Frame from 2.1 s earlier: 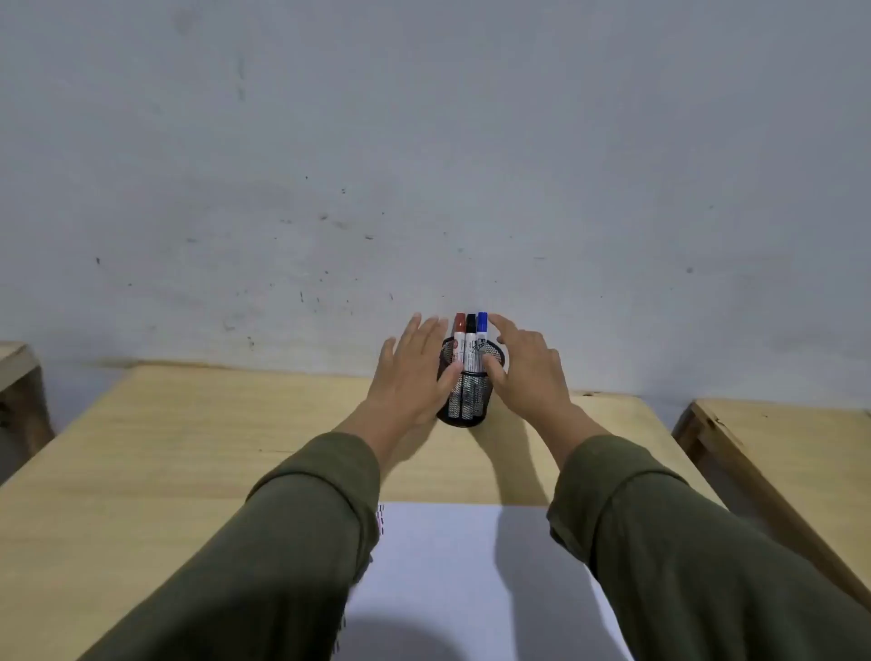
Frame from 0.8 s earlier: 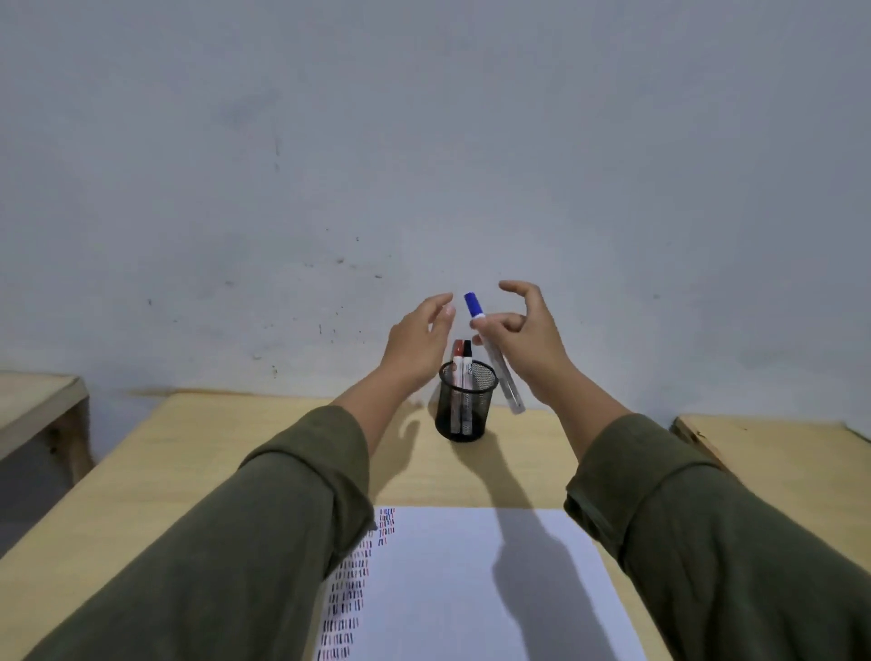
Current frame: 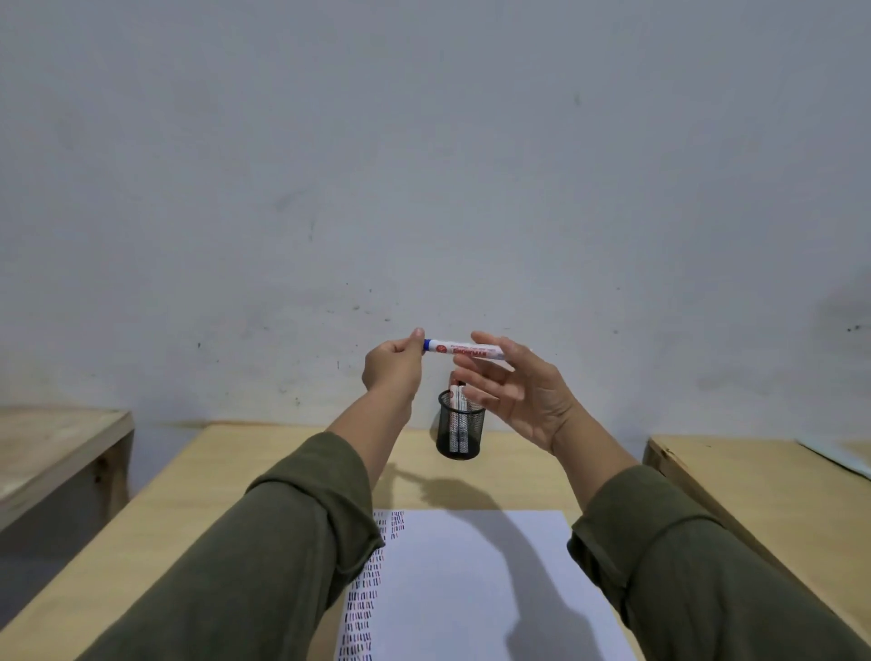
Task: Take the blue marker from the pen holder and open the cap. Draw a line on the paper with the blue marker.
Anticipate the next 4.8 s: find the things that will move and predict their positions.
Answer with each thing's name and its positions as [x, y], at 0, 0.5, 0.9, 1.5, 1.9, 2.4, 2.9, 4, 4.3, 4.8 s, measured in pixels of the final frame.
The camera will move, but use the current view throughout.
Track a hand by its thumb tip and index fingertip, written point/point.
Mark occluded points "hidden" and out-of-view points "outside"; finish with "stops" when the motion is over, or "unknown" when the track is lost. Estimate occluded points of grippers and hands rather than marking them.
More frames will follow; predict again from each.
blue marker: [463, 349] [509, 358] [498, 367] [455, 417] [447, 483] [452, 499] [454, 504] [448, 506] [453, 505] [458, 471]
blue marker cap: [426, 345] [454, 339] [442, 350] [357, 433] [342, 511] [349, 524] [349, 524] [349, 524] [349, 524] [370, 476]
left hand: [416, 325]/[424, 342] [445, 336]/[459, 319] [433, 343]/[443, 334] [355, 410]/[357, 421] [358, 510]/[353, 511] [369, 535]/[324, 500] [372, 551]/[314, 514] [373, 551]/[315, 514] [365, 536]/[332, 499] [361, 465]/[370, 466]
right hand: [492, 345]/[465, 339] [489, 341]/[477, 339] [476, 349]/[465, 351] [431, 408]/[419, 409] [418, 474]/[409, 473] [418, 504]/[416, 496] [419, 508]/[419, 508] [416, 513]/[414, 515] [420, 505]/[417, 497] [430, 455]/[413, 461]

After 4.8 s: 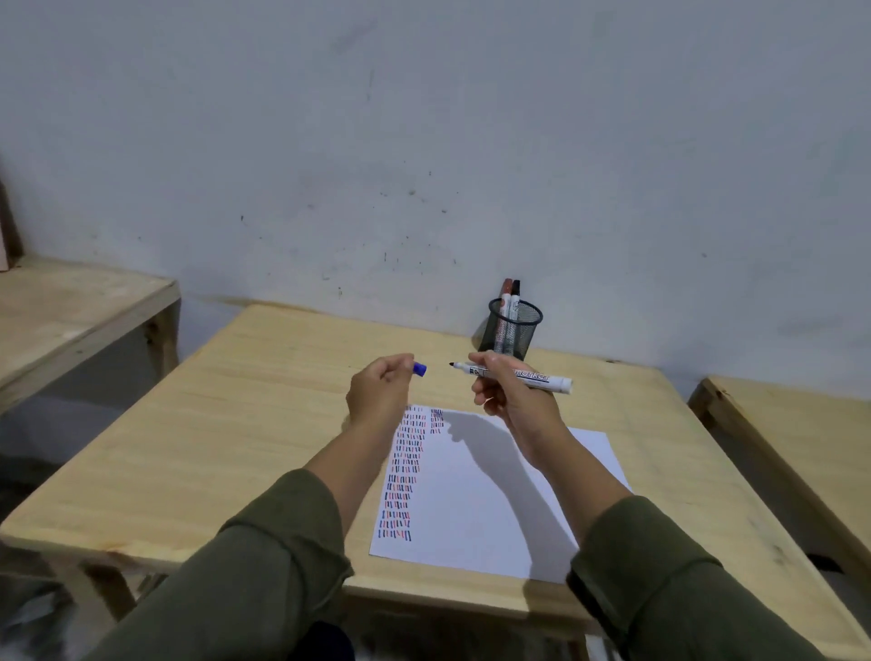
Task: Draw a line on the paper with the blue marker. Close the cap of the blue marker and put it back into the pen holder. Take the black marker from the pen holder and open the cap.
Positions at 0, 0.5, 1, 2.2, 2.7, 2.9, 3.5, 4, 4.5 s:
blue marker: [514, 376] [530, 341] [542, 328] [557, 267] [524, 316] stops
blue marker cap: [418, 369] [459, 331] [483, 322] [576, 229] [530, 280] [525, 286] stops
black marker: [512, 316] [512, 316] [512, 316] [512, 316] [512, 316] [512, 316] [518, 315] [545, 265] [549, 284]
black marker cap: [516, 288] [516, 288] [516, 288] [516, 288] [516, 288] [516, 288] [524, 287] [535, 220] [488, 249]
left hand: [409, 357]/[419, 360] [451, 320]/[458, 327] [479, 305]/[482, 317] [516, 293]/[497, 280] [512, 306]/[503, 295] [513, 305]/[504, 294] [513, 308]/[499, 293] [520, 229]/[526, 226] [503, 241]/[498, 248]
right hand: [487, 356]/[468, 360] [501, 323]/[481, 327] [509, 312]/[489, 314] [555, 269]/[581, 209] [522, 306]/[524, 271] [519, 306]/[519, 274] [517, 299]/[524, 278] [539, 232]/[561, 219] [569, 262]/[543, 264]

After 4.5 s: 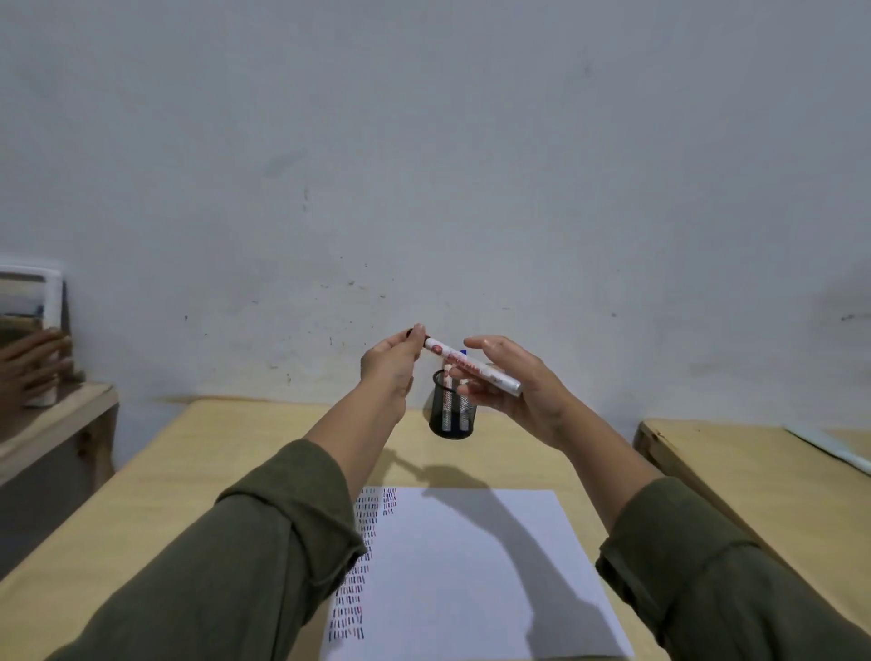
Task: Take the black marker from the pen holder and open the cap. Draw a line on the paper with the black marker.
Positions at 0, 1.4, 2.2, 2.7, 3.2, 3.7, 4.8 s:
black marker: [467, 363] [438, 421] [420, 481] [436, 496] [427, 492] [426, 496] [434, 495]
black marker cap: [414, 335] [392, 401] [317, 496] [320, 505] stops
left hand: [427, 325]/[425, 332] [384, 386]/[395, 390] [332, 497]/[327, 492] [343, 516]/[292, 494] [352, 531]/[289, 503] [351, 533]/[289, 505] [334, 520]/[307, 480]
right hand: [479, 343]/[462, 344] [428, 401]/[407, 404] [408, 476]/[404, 466] [417, 490]/[415, 479] [415, 485]/[409, 489] [416, 487]/[408, 492] [423, 482]/[417, 482]

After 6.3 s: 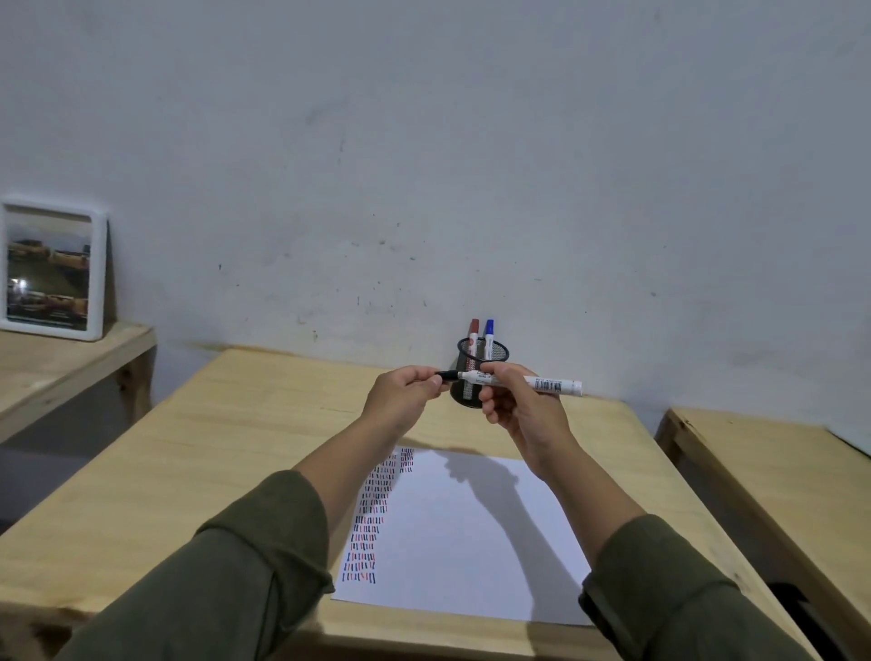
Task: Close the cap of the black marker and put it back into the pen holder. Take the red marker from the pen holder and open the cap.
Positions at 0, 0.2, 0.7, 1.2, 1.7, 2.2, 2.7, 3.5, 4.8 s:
black marker: [517, 382] [521, 378] [520, 370] [518, 365] [513, 374] [490, 367] [508, 314] [480, 357] [480, 357]
black marker cap: [446, 375] [450, 372] [456, 367] [453, 366] [450, 359] [482, 316] [524, 280] [484, 328] [483, 327]
red marker: [471, 352] [471, 352] [471, 352] [471, 352] [471, 352] [471, 352] [471, 352] [471, 352] [507, 314]
red marker cap: [474, 326] [474, 326] [474, 326] [474, 326] [474, 326] [474, 326] [474, 326] [474, 326] [500, 272]
left hand: [438, 377]/[445, 374] [441, 376]/[450, 374] [448, 360]/[456, 363] [454, 352]/[454, 366] [449, 348]/[450, 354] [477, 317]/[481, 311] [485, 343]/[459, 318] [478, 353]/[460, 334] [469, 288]/[473, 282]
right hand: [490, 369]/[477, 370] [494, 364]/[481, 367] [493, 360]/[480, 362] [484, 356]/[469, 361] [483, 357]/[462, 354] [489, 363]/[494, 344] [506, 314]/[525, 264] [481, 344]/[476, 314] [501, 284]/[517, 272]

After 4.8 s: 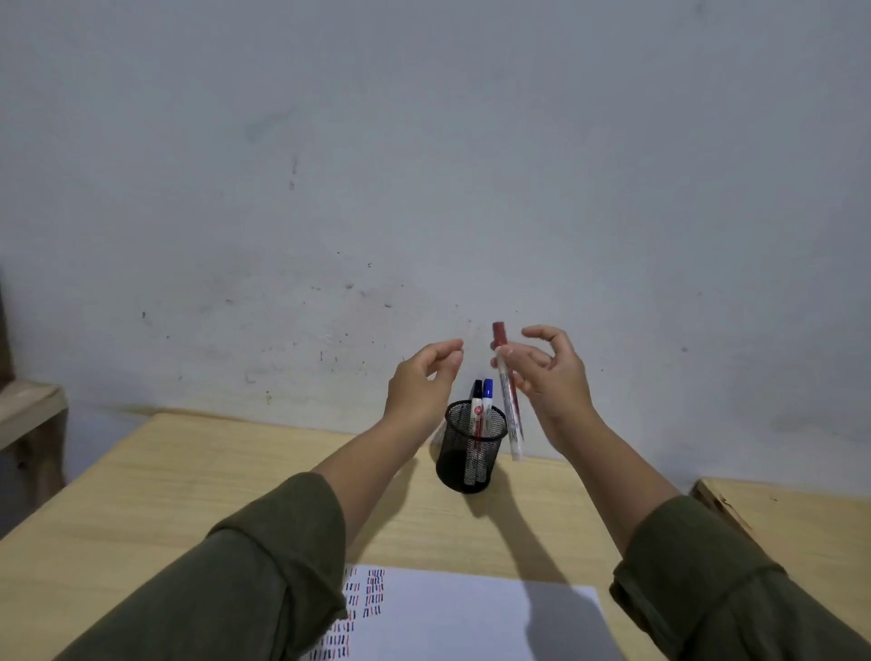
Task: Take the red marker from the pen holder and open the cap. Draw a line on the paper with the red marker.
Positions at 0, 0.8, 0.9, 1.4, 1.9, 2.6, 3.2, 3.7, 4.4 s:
red marker: [509, 391] [489, 658] outside outside outside [459, 657] [431, 647] [427, 654] outside
red marker cap: [499, 334] [396, 537] [414, 551] [409, 543] [351, 587] [292, 632] [296, 624] [295, 625] [280, 611]
left hand: [459, 354]/[464, 343] [411, 503]/[408, 520] [420, 520]/[421, 530] [404, 513]/[418, 513] [323, 587]/[312, 594] [329, 641]/[299, 603] [330, 635]/[295, 582] [329, 637]/[297, 590] [292, 607]/[301, 586]
right hand: [502, 350]/[522, 333] [477, 556]/[456, 539] [477, 558]/[447, 552] [470, 549]/[437, 550] [447, 602]/[437, 585] [424, 594]/[422, 596] [412, 589]/[402, 605] [408, 591]/[398, 607] [413, 595]/[408, 578]

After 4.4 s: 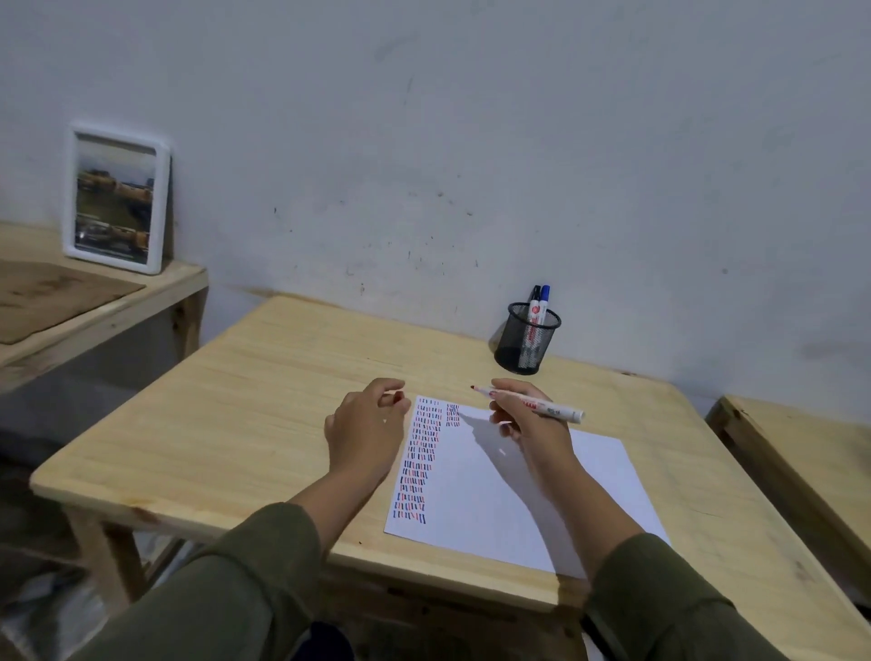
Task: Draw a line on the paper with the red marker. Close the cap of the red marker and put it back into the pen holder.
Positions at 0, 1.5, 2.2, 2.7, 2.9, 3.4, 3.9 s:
red marker: [529, 403] [573, 362] [571, 286] [550, 279] [549, 276] [523, 312] [522, 320]
red marker cap: [399, 397] [508, 333] [580, 237] [565, 243] [564, 242] [529, 281] [527, 287]
left hand: [407, 396]/[413, 383] [505, 317]/[509, 315] [544, 256]/[534, 253] [528, 305]/[516, 290] [526, 308]/[515, 296] stops
right hand: [493, 396]/[488, 385] [528, 343]/[515, 332] [570, 277]/[577, 261] [550, 269]/[568, 234] [547, 267]/[572, 226] [521, 309]/[525, 276] [534, 305]/[535, 268]

